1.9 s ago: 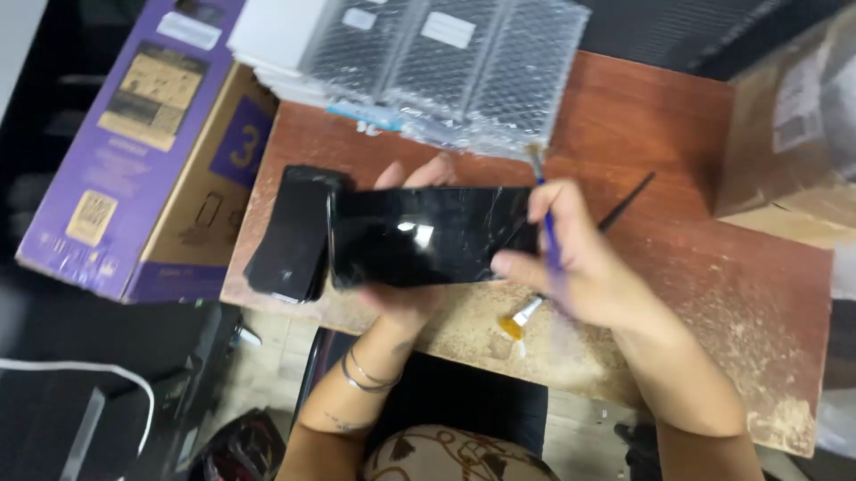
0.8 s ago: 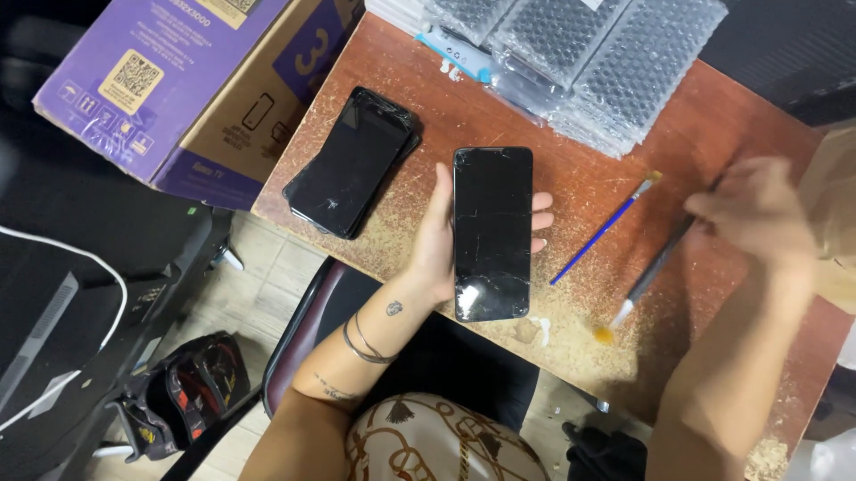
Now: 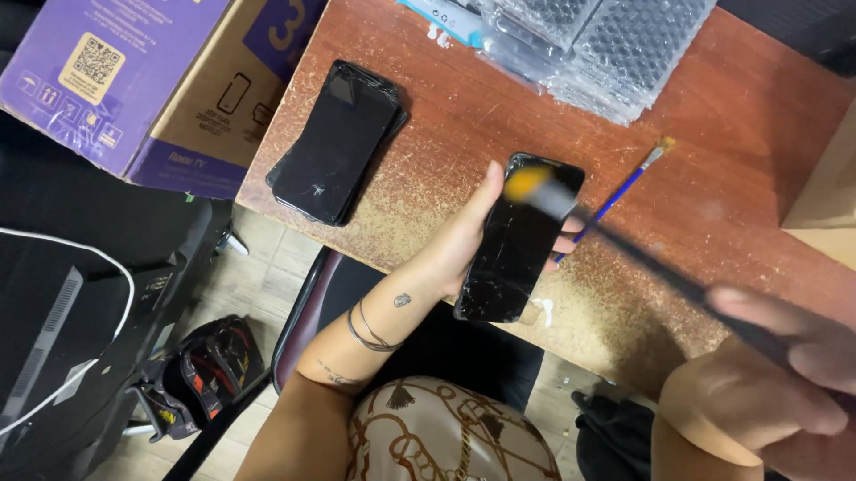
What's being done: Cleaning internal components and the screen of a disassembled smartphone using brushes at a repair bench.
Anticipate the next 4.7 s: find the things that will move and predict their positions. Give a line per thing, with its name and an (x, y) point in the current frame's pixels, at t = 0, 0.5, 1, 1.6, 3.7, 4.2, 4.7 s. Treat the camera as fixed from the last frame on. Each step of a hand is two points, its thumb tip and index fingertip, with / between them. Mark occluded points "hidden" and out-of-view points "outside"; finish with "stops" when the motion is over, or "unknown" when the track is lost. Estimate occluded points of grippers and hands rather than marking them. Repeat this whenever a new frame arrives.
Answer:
cracked phone screen assembly: (518, 240) (522, 215) (525, 223) (514, 213) (524, 211) (526, 203) (535, 212)
large black-handled brush: (682, 287) (624, 392) (626, 368) (657, 359) (704, 364) (762, 316) (788, 185)
left hand: (497, 165)/(570, 203) (484, 141)/(575, 179) (494, 150)/(577, 201) (467, 138)/(570, 177) (523, 234)/(540, 149) (565, 256)/(517, 136) (535, 231)/(518, 197)
right hand: (799, 355)/(743, 305) (703, 446)/(632, 394) (789, 480)/(714, 440) (822, 430)/(741, 384) (775, 411)/(785, 427) (764, 393)/(713, 471) (818, 184)/(779, 191)

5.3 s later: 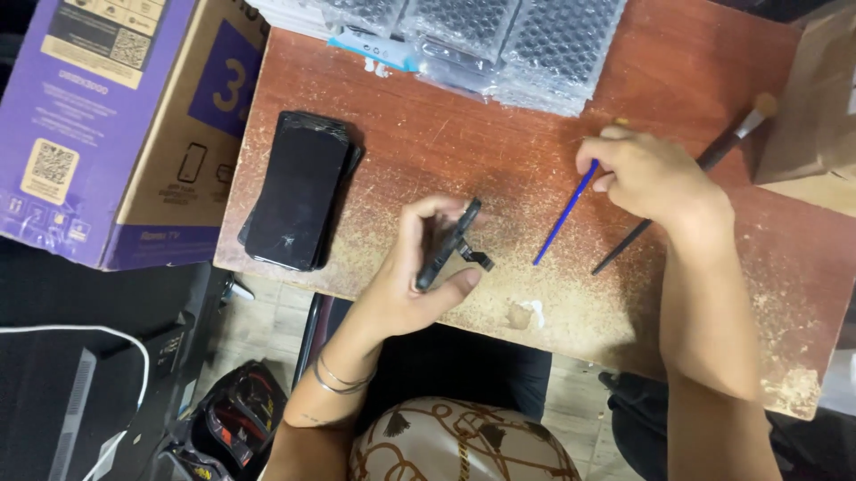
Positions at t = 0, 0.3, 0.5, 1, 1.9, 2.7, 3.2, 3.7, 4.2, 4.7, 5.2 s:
cracked phone screen assembly: (448, 246) (446, 248) (448, 248) (494, 266) (498, 265) (498, 265) (499, 266) (499, 267) (504, 285) (507, 278) (489, 289)
small blue-handled brush: (578, 195) (564, 193) (646, 145) (666, 326) (651, 351) (648, 332) (654, 336) (656, 341) (670, 283) (717, 286) (654, 324)
left hand: (473, 274)/(453, 205) (475, 266)/(462, 190) (484, 265)/(458, 189) (528, 302)/(500, 200) (497, 293)/(501, 203) (496, 302)/(502, 207) (490, 306)/(502, 207) (513, 299)/(504, 209) (536, 305)/(521, 220) (541, 333)/(535, 228) (410, 243)/(546, 265)
right hand: (602, 181)/(589, 180) (590, 178)/(583, 180) (620, 175)/(613, 165) (662, 336)/(637, 305) (617, 341)/(658, 344) (625, 338)/(655, 338) (621, 325)/(652, 326) (624, 331)/(636, 317) (685, 283)/(711, 289) (673, 274)/(711, 293) (582, 296)/(598, 291)

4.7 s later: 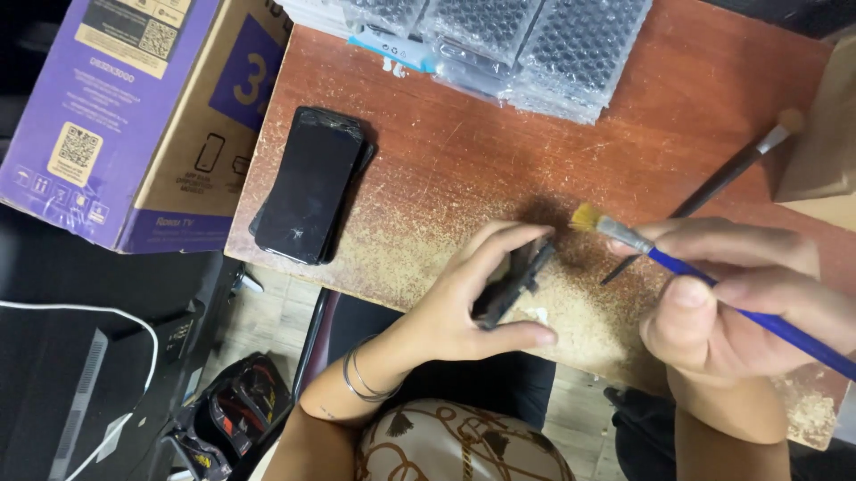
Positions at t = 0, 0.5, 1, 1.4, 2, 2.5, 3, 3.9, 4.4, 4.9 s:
cracked phone screen assembly: (512, 282) (493, 292) (497, 288) (495, 292) (482, 280) (524, 317) (528, 317) (523, 316) (522, 314) (521, 307)
small blue-handled brush: (722, 294) (661, 332) (675, 313) (668, 192) (563, 228) (577, 259) (577, 262) (568, 259) (566, 259) (572, 271)
left hand: (544, 338)/(543, 233) (416, 241)/(553, 271) (431, 261)/(552, 262) (422, 239)/(554, 242) (420, 224)/(440, 197) (474, 256)/(467, 220) (470, 250)/(466, 223) (465, 241)/(465, 218) (458, 251)/(472, 236) (461, 225)/(464, 230)
right hand: (681, 284)/(721, 305) (586, 303)/(604, 299) (604, 294)/(612, 289) (597, 227)/(582, 218) (524, 298)/(567, 282) (556, 320)/(593, 308) stops

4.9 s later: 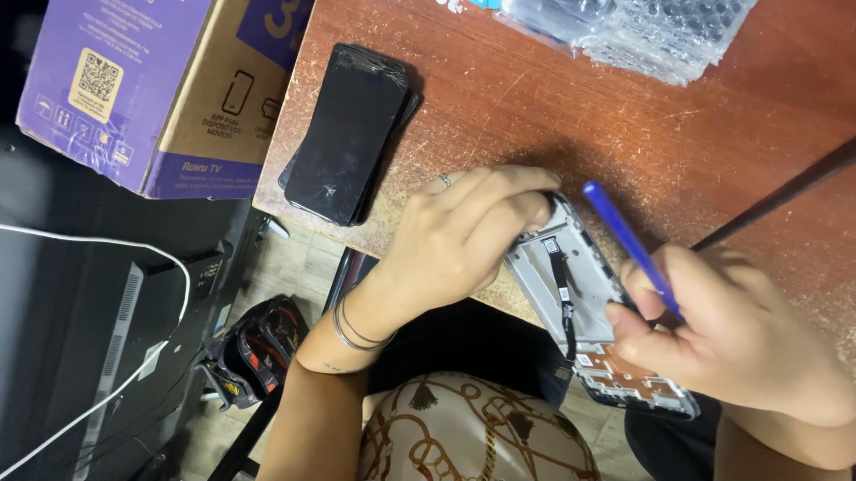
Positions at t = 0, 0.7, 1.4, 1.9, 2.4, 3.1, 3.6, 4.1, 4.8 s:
cracked phone screen assembly: (584, 305) (636, 312) (602, 318) (601, 323) (526, 267) (560, 275) (568, 280) (571, 284) (578, 279)
small blue-handled brush: (645, 265) (815, 312) (760, 302) (803, 298) (809, 303) (730, 393) (740, 396) (750, 378) (680, 401)
left hand: (530, 205)/(533, 211) (426, 324)/(455, 330) (566, 258)/(580, 244) (486, 333)/(600, 208) (425, 304)/(571, 185) (482, 319)/(598, 208) (495, 336)/(610, 214) (476, 296)/(618, 211) (482, 271)/(629, 205)
right hand: (620, 317)/(666, 314) (706, 340)/(772, 338) (653, 334)/(719, 337) (662, 334)/(745, 332) (812, 341)/(781, 329) (676, 388)/(653, 337) (679, 398)/(679, 365) (734, 395)/(673, 348) (663, 423)/(633, 360)

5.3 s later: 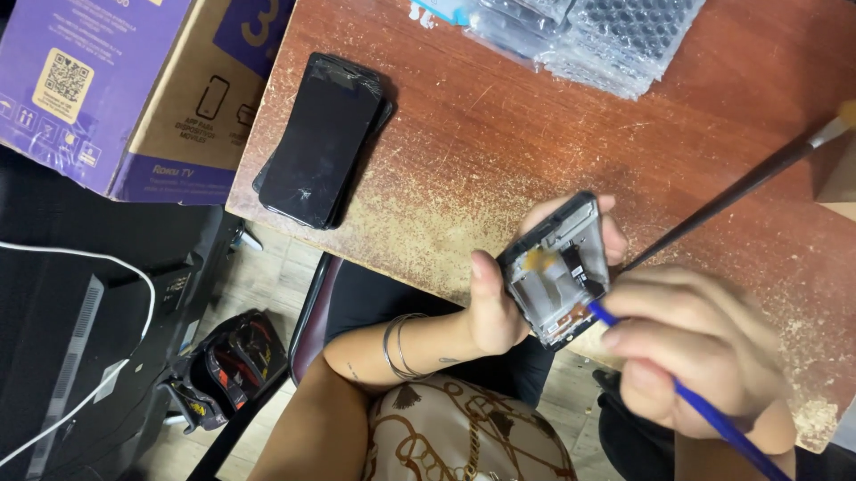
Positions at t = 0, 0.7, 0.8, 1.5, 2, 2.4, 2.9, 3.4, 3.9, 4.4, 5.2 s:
cracked phone screen assembly: (555, 270) (556, 271) (556, 272) (539, 267) (528, 261) (528, 263) (535, 260) (528, 252) (486, 229) (496, 235) (514, 242)
small blue-handled brush: (651, 366) (673, 375) (671, 350) (705, 331) (687, 356) (716, 335) (673, 336) (667, 323) (653, 337) (645, 360) (652, 309)
left hand: (479, 261)/(602, 205) (481, 267)/(600, 211) (479, 268)/(597, 212) (460, 290)/(572, 210) (462, 305)/(563, 204) (455, 285)/(569, 203) (437, 231)/(579, 186) (428, 219)/(567, 171) (372, 216)/(507, 150) (393, 214)/(518, 156) (419, 208)/(562, 167)
right hand: (636, 374)/(616, 337) (671, 374)/(634, 345) (653, 361)/(635, 322) (663, 347)/(634, 305) (655, 346)/(618, 324) (673, 328)/(653, 300) (623, 302)/(606, 286) (610, 303)/(602, 267) (564, 314)/(557, 305) (567, 318)/(555, 311) (576, 303)/(560, 306)

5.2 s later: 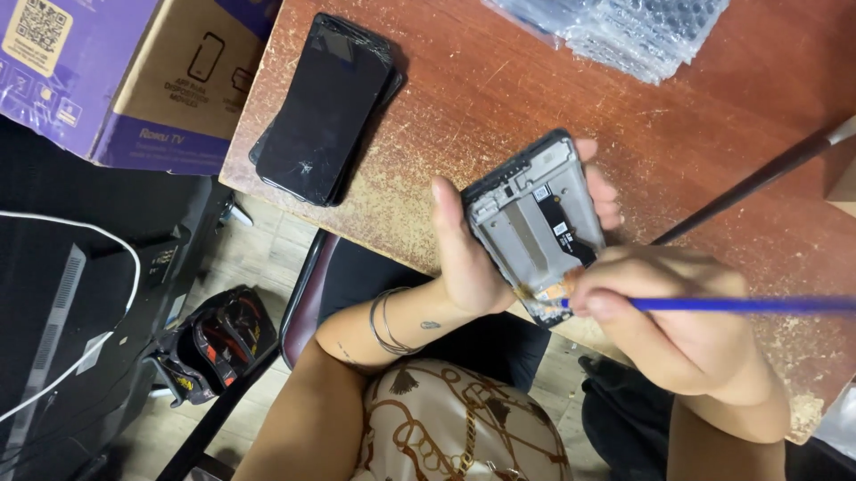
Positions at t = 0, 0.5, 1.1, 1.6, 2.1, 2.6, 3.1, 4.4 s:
cracked phone screen assembly: (535, 227) (522, 210) (475, 178) (479, 179) (487, 184) (462, 175) stops
small blue-handled brush: (682, 305) (676, 359) (716, 324) (679, 342) (728, 329) (729, 323) (733, 313) (716, 350)
left hand: (436, 186)/(592, 149) (412, 176)/(567, 131) (318, 153)/(478, 78) (315, 163)/(475, 78) (320, 178)/(483, 86) (292, 168)/(437, 74) (292, 172)/(434, 72) (295, 184)/(431, 77)
right hand: (601, 295)/(581, 297) (583, 328)/(565, 303) (631, 277)/(608, 264) (625, 284)/(617, 266) (666, 284)/(642, 258) (665, 291)/(643, 267) (674, 275)/(655, 263) (650, 317)/(626, 293)

